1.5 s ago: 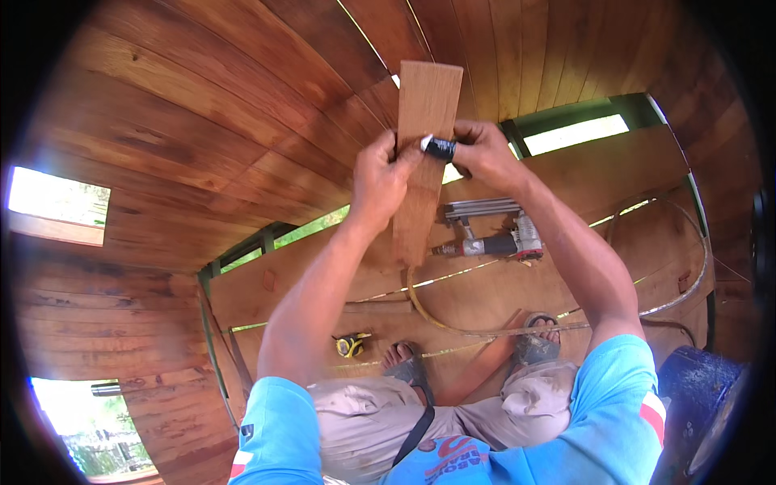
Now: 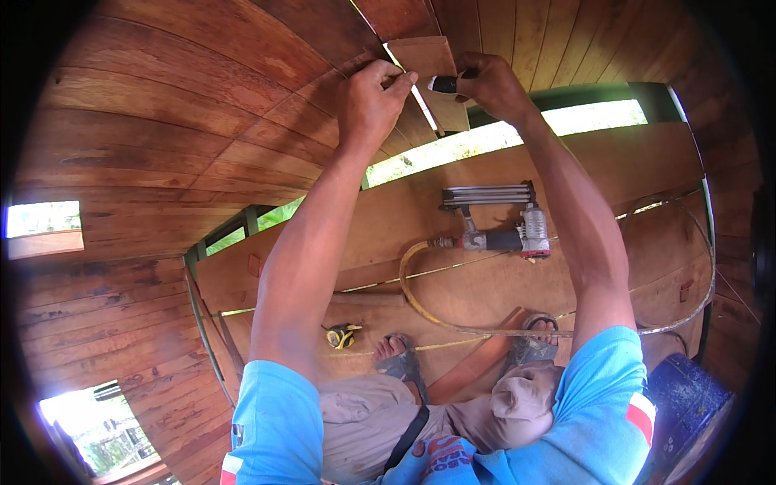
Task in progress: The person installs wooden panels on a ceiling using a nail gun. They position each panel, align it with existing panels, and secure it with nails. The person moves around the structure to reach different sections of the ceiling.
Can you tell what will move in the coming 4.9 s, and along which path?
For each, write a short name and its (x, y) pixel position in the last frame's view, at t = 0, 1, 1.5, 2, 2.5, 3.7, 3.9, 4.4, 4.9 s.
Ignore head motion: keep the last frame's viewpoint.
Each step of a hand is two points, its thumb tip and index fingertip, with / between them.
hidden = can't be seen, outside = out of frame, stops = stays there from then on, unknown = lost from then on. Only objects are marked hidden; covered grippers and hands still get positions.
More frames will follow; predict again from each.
short wooden plank with tapered end: (434, 80) (430, 89) (429, 86) (428, 85) (428, 85) (427, 89) (432, 89) (485, 90) (530, 93)
left hand: (415, 76)/(400, 76) (409, 71)/(387, 90) (408, 67)/(389, 89) (406, 67)/(386, 89) (405, 66)/(385, 89) (401, 68)/(385, 80) (406, 67)/(387, 80) (410, 76)/(389, 86) (444, 152)/(435, 120)
right hand: (452, 83)/(448, 75) (439, 75)/(441, 70) (436, 67)/(430, 54) (428, 61)/(423, 53) (420, 51)/(418, 48) (415, 58)/(421, 44) (430, 83)/(434, 66) (481, 114)/(481, 105) (534, 89)/(526, 78)

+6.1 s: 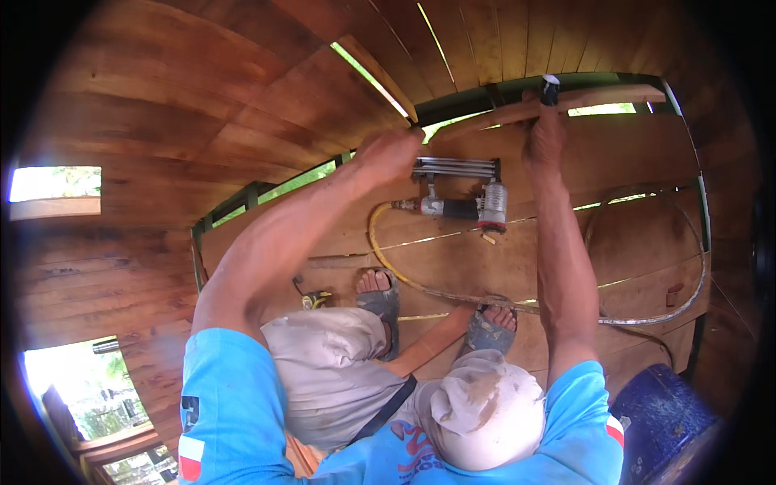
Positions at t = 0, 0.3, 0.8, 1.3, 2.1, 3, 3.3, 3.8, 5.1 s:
short wooden plank with tapered end: (533, 109) (504, 54) (404, 60) (389, 72) (380, 75) (380, 74) stops
left hand: (416, 149)/(413, 143) (425, 70)/(416, 72) (394, 69)/(383, 67) (385, 83)/(376, 83) (373, 73)/(360, 86) (371, 74)/(359, 90) stops
right hand: (551, 91)/(539, 87) (467, 65)/(502, 45) (405, 94)/(422, 71) (380, 66)/(390, 63) (379, 48)/(389, 58) (376, 47)/(384, 59) (373, 47)/(382, 57) (375, 48)/(382, 57) (366, 55)/(379, 57)

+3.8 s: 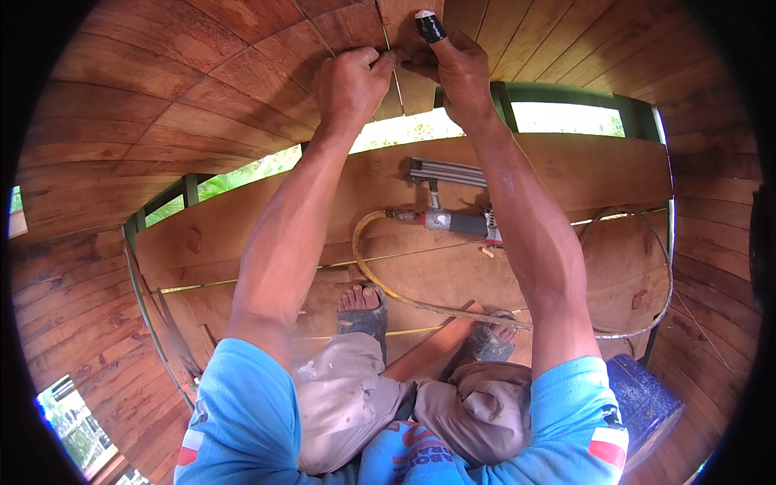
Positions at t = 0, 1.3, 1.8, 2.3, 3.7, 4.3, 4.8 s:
short wooden plank with tapered end: (413, 56) (413, 51) (412, 50) (415, 51) (417, 52) (491, 169) (520, 141)
left hand: (395, 55)/(372, 72) (394, 55)/(371, 76) (390, 53)/(367, 75) (382, 51)/(362, 75) (394, 56)/(382, 68) (489, 152)/(489, 147) (485, 187)/(487, 160)
right hand: (426, 25)/(420, 37) (407, 30)/(411, 34) (409, 28)/(409, 37) (399, 31)/(411, 41) (404, 38)/(420, 39) (480, 256)/(470, 211) (544, 159)/(541, 135)

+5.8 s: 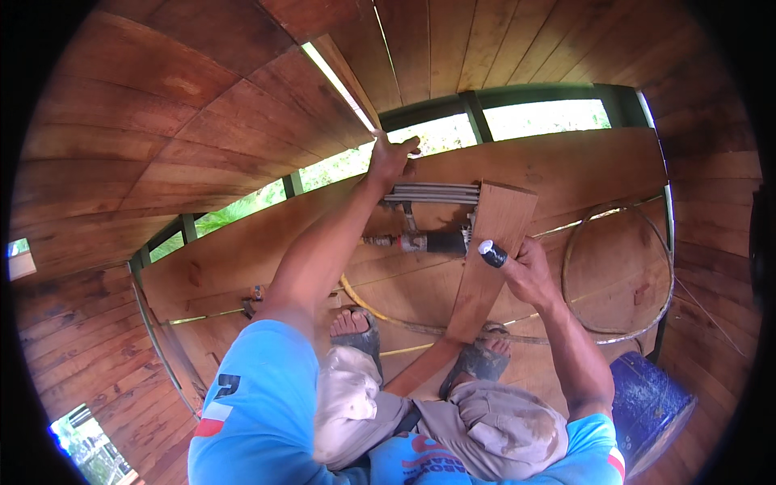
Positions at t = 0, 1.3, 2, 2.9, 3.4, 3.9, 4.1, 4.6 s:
short wooden plank with tapered end: (489, 261) (407, 82) (392, 87) (405, 103) (378, 80) (368, 82) stops
left hand: (422, 142)/(384, 136) (398, 141)/(392, 127) (351, 140)/(347, 137) (380, 145)/(372, 141) (359, 103)/(347, 107) (339, 95)/(246, 46) (346, 89)/(253, 40) (348, 84)/(252, 40)
right hand: (487, 248)/(480, 244) (402, 98)/(421, 92) (410, 91)/(412, 89) (410, 115)/(415, 97) (390, 81)/(389, 66) (371, 76)/(375, 65) (366, 75)/(372, 66) (366, 58)/(374, 64)

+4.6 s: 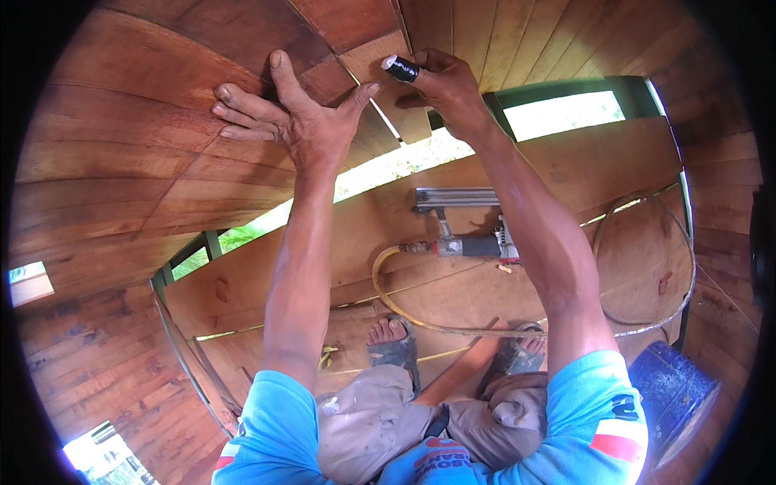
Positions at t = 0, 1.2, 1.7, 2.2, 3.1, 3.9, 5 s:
right hand: (395, 67)/(401, 72) (392, 65)/(395, 70) (391, 65)/(394, 69) (391, 65)/(395, 70) (387, 66)/(387, 68) (425, 82)/(423, 67) (467, 252)/(453, 210)

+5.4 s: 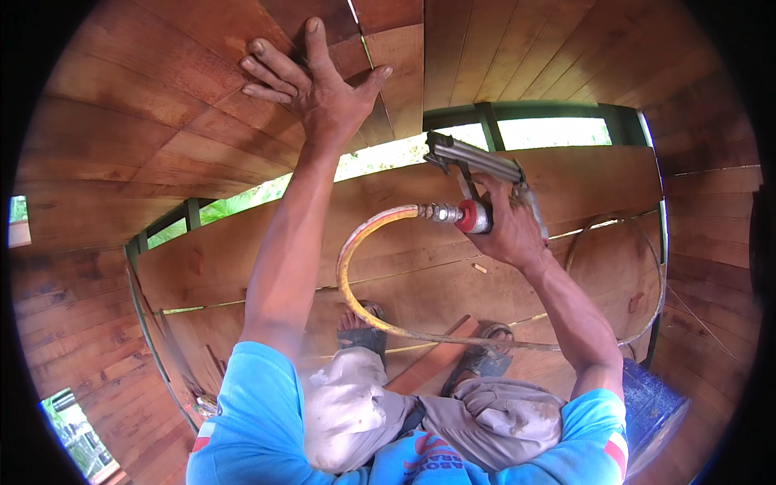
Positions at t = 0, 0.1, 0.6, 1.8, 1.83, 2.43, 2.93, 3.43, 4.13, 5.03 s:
short wooden plank with tapered end: (401, 82) (401, 82) (398, 60) (400, 86) stops
pneumatic nail gun with air hose: (491, 192) (491, 180) (483, 139) (509, 219) (509, 223) (497, 237) (497, 242) (498, 237) (517, 231) (465, 147)
right hand: (467, 224)/(479, 175) (468, 215)/(481, 165) (443, 168)/(451, 119) (482, 241)/(484, 208) (484, 250)/(486, 218) (487, 270)/(484, 240) (497, 275)/(490, 272) (518, 252)/(504, 246) (533, 231)/(524, 222) (445, 184)/(453, 160)

